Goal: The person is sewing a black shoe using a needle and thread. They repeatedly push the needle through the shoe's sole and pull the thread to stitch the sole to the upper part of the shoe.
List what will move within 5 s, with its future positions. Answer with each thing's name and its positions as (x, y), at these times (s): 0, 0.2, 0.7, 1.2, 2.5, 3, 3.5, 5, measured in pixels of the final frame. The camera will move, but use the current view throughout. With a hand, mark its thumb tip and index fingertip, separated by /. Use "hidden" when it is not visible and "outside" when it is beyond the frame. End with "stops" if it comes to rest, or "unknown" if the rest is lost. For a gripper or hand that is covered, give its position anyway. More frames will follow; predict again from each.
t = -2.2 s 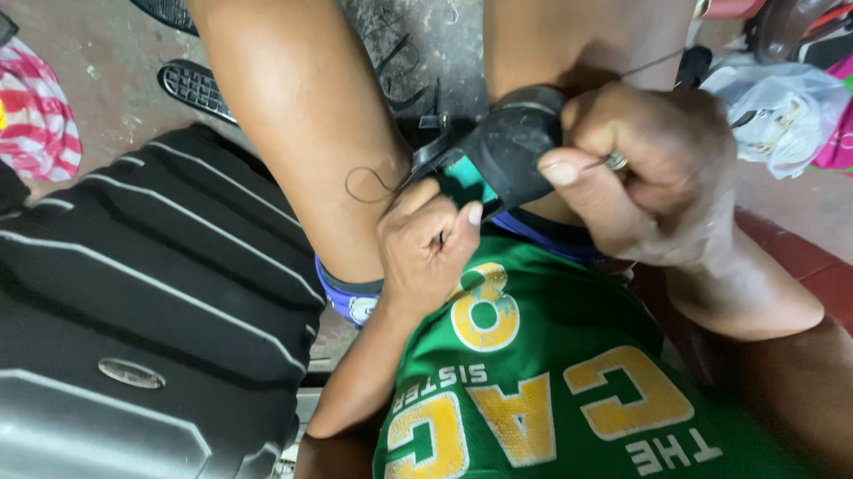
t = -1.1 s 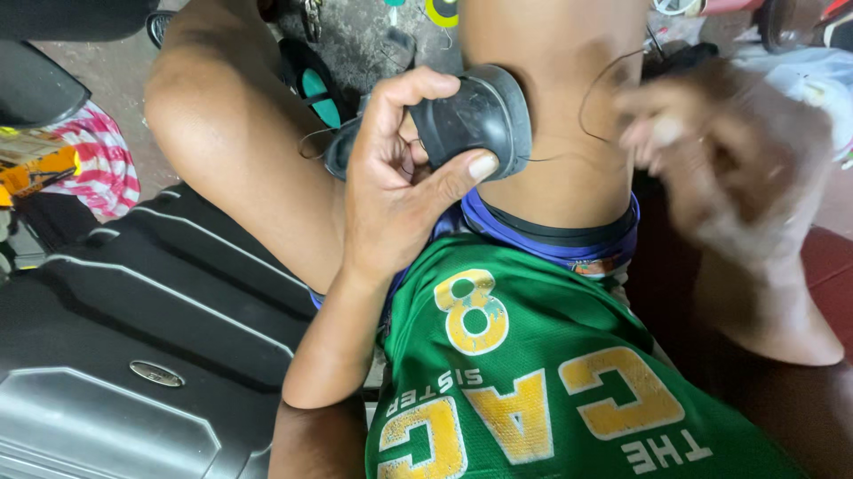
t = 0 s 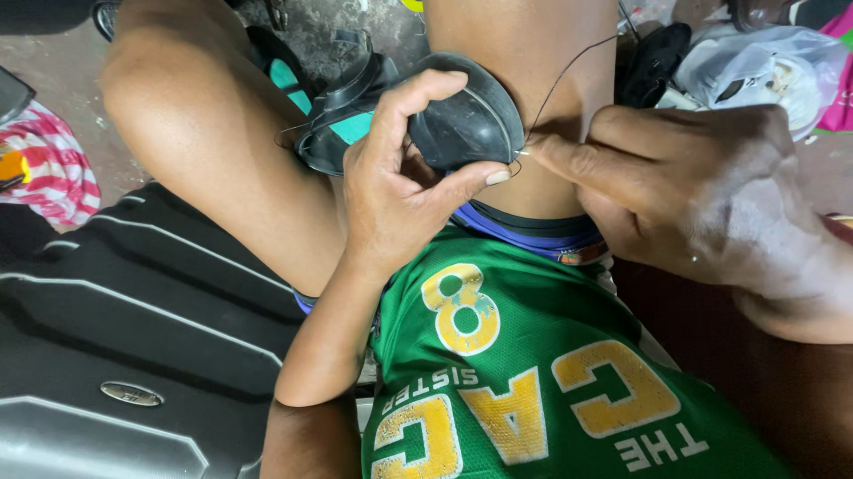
black shoe with teal insole: (424, 122) (424, 125) (422, 124) (439, 111) (485, 105) (488, 109) (432, 130) (441, 116)
sewing awl with yellow handle: (525, 152) (523, 153) (542, 137) (563, 119) (743, 108) (747, 117) (574, 144) (589, 124)
black thread: (552, 88) (552, 88) (552, 88) (532, 158) (547, 173) (544, 194) (541, 182) (525, 170)
left hand: (505, 170)/(450, 85) (508, 171)/(451, 88) (514, 154)/(446, 77) (231, 227)/(248, 236) (428, 227)/(395, 189) (291, 303)/(300, 297) (453, 161)/(442, 182) (447, 158)/(437, 167)
right hand: (587, 172)/(552, 151) (588, 171)/(546, 150) (560, 178)/(572, 166) (576, 122)/(576, 105) (672, 119)/(657, 108) (676, 132)/(657, 124) (590, 148)/(573, 144) (574, 145)/(659, 136)

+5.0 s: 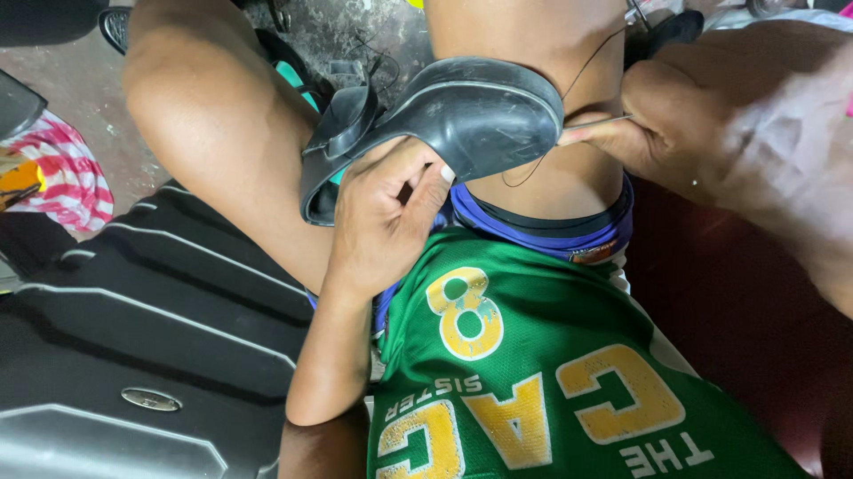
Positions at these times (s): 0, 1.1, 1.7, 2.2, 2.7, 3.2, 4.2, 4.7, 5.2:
black shoe with teal insole: (437, 122) (434, 121) (441, 136) (437, 148) (391, 141) (413, 141) (414, 139) (412, 142) (445, 153)
sewing awl with yellow handle: (593, 122) (565, 132) hidden hidden (630, 167) (771, 164) hidden hidden (684, 143)
black thread: (526, 173) (522, 170) (580, 135) (604, 156) (551, 142) (643, 156) (577, 177) (566, 174) (607, 147)
left hand: (445, 165)/(435, 174) (443, 159)/(442, 169) (433, 189)/(434, 159) (584, 170)/(598, 150) (542, 159)/(529, 84) (536, 194)/(610, 129) (574, 209)/(566, 104) (587, 194)/(543, 65) (407, 172)/(400, 155)
right hand: (578, 144)/(668, 133) (544, 163)/(602, 134) (643, 141)/(669, 129) (622, 162)/(655, 153) (557, 182)/(573, 167) (661, 185)/(680, 198) (627, 71)/(622, 63) (680, 94)/(655, 57) (649, 180)/(655, 77)

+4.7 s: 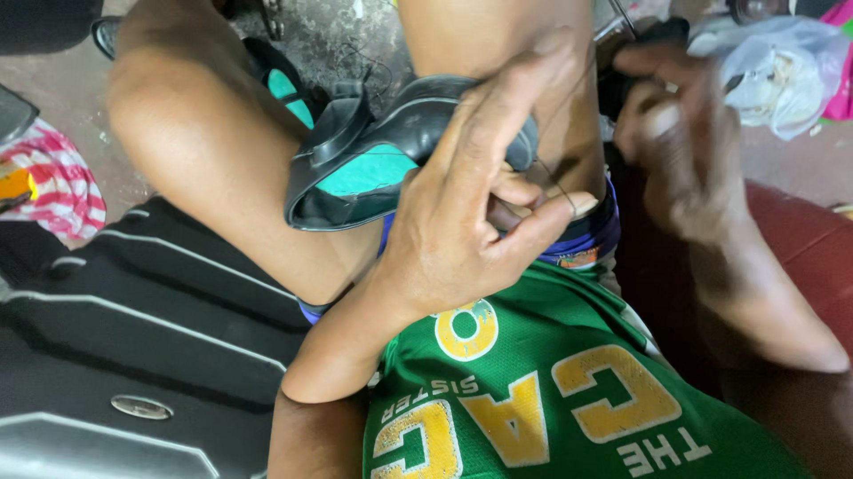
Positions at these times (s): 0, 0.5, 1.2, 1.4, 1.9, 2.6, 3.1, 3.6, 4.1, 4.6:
black shoe with teal insole: (397, 144) (430, 156) (431, 156) (429, 155) (435, 143) (435, 140) (428, 144) (423, 146) (430, 143) (433, 144)
sewing awl with yellow handle: hidden (667, 151) (602, 158) (596, 153) (607, 151) (665, 168) (640, 160) (601, 183) (612, 164) (577, 150)
black thread: (553, 180) (592, 154) (356, 195) (276, 191) (234, 199) (260, 193) (255, 189) (237, 203) (254, 202) (259, 186)
left hand: (571, 200)/(524, 70) (393, 174)/(385, 156) (238, 215)/(216, 280) (97, 220)/(100, 266) (435, 166)/(410, 159) (436, 176)/(399, 219) (405, 199)/(393, 218) (441, 195)/(426, 205) (452, 204)/(429, 194) (495, 190)/(427, 185)
right hand: (667, 103)/(644, 66) (632, 187)/(639, 86) (515, 174)/(552, 102) (510, 173)/(547, 98) (519, 177)/(557, 96) (580, 232)/(620, 51) (576, 181)/(590, 168) (551, 177)/(570, 184) (634, 136)/(599, 138) (618, 175)/(601, 145)

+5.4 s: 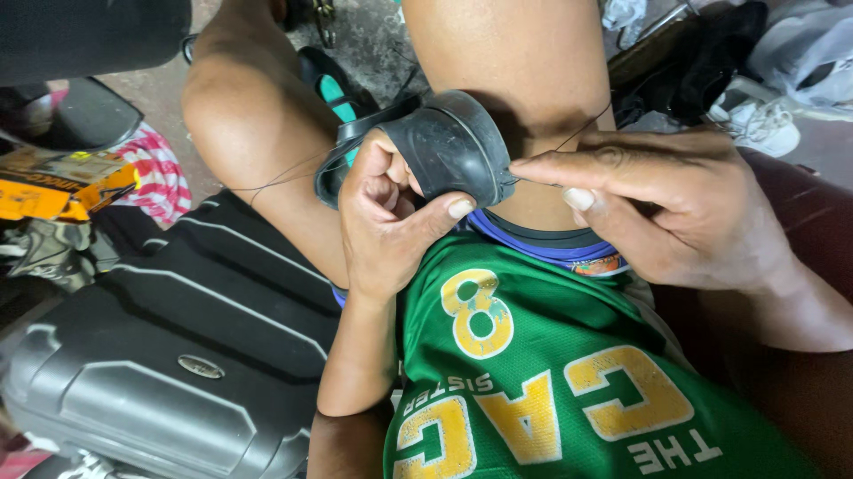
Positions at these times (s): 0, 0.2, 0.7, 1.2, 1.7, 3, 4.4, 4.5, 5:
black shoe with teal insole: (426, 146) (424, 155) (400, 181) (404, 172) (418, 148) (413, 141) (455, 138) (448, 136) (429, 137)
sewing awl with yellow handle: (514, 180) (505, 188) (466, 236) (487, 218) (521, 182) hidden (598, 139) (591, 141) (533, 158)
black thread: (273, 180) (275, 185) (272, 188) (257, 196) (259, 182) (255, 179) (279, 180) (562, 154) hidden
left hand: (472, 200)/(431, 156) (461, 209)/(431, 160) (428, 249)/(412, 183) (450, 232)/(417, 171) (489, 208)/(437, 176) (480, 194)/(422, 178) (312, 238)/(326, 241) (386, 193)/(400, 197) (449, 172)/(448, 182)
right hand: (573, 192)/(534, 164) (575, 195)/(528, 168) (547, 245)/(486, 221) (563, 231)/(503, 202) (600, 208)/(536, 170) (539, 169)/(552, 169) (617, 144)/(606, 132) (607, 143)/(599, 132) (553, 159)/(554, 144)

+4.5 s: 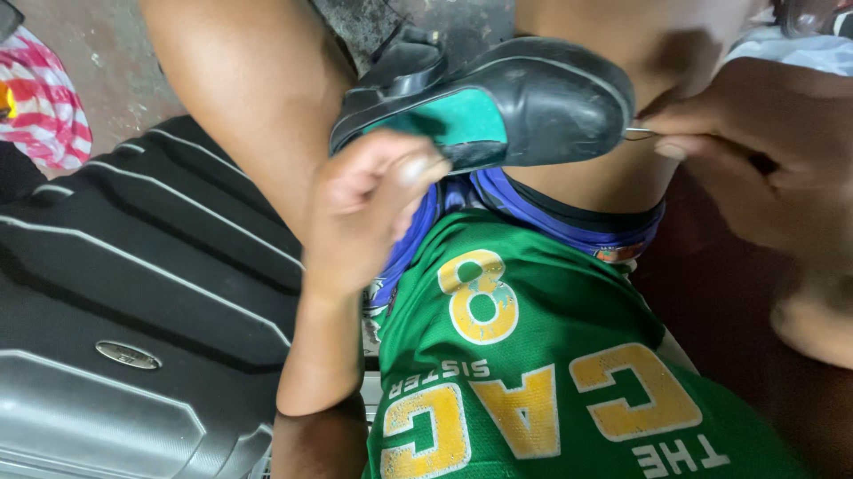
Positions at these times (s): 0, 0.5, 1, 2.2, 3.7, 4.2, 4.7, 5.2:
black shoe with teal insole: (482, 106) (459, 104) (464, 102) (468, 111) (505, 99) (499, 110) (465, 113) (490, 107)
sewing awl with yellow handle: (641, 130) (591, 140) (597, 132) hidden hidden (697, 144) (706, 129) (751, 135)
black thread: (637, 138) hidden hidden (608, 144) (645, 139) (629, 151) (623, 146) (653, 152)
left hand: (424, 161)/(434, 167) (477, 147)/(473, 158) (489, 146)/(481, 156) (466, 177)/(462, 157) (659, 124)/(662, 120) (595, 88)/(601, 92) (625, 124)/(617, 124) (639, 126)/(660, 68)
right hand: (658, 135)/(651, 123) (614, 144)/(616, 128) (613, 144)/(618, 120) (677, 149)/(687, 127) (631, 215)/(672, 170) (614, 155)/(644, 138) (621, 134)/(650, 130) (683, 149)/(684, 150)

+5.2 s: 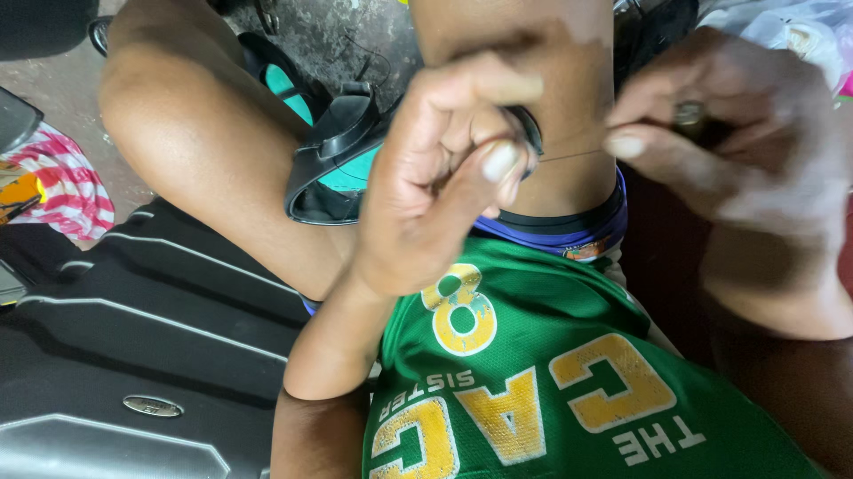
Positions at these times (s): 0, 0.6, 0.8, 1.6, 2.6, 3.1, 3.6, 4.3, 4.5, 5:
black shoe with teal insole: (373, 153) (396, 148) (376, 159) (392, 166) (400, 156) (407, 153) (402, 156) (414, 139) (411, 136) (399, 143)
sewing awl with yellow handle: (689, 116) hidden hidden (693, 149) (584, 140) (581, 148) (569, 155) (580, 150) (578, 146) (622, 161)
black thread: (570, 156) (599, 210) (565, 190) (567, 150) (550, 168) (386, 190) (259, 207) (247, 211) (245, 208) (240, 222)
left hand: (514, 148)/(518, 91) (593, 223)/(571, 113) (585, 216)/(524, 101) (382, 225)/(385, 203) (389, 175)/(375, 164) (381, 195)/(350, 228) (151, 229)/(147, 263) (425, 181)/(395, 188) (413, 179)/(387, 195) (390, 174)/(355, 217)
right hand: (623, 140)/(625, 140) (553, 162)/(551, 117) (587, 144)/(579, 100) (661, 131)/(615, 61) (520, 184)/(542, 90) (504, 192)/(532, 96) (495, 178)/(520, 102) (503, 176)/(530, 90) (500, 177)/(525, 87) (553, 235)/(545, 96)

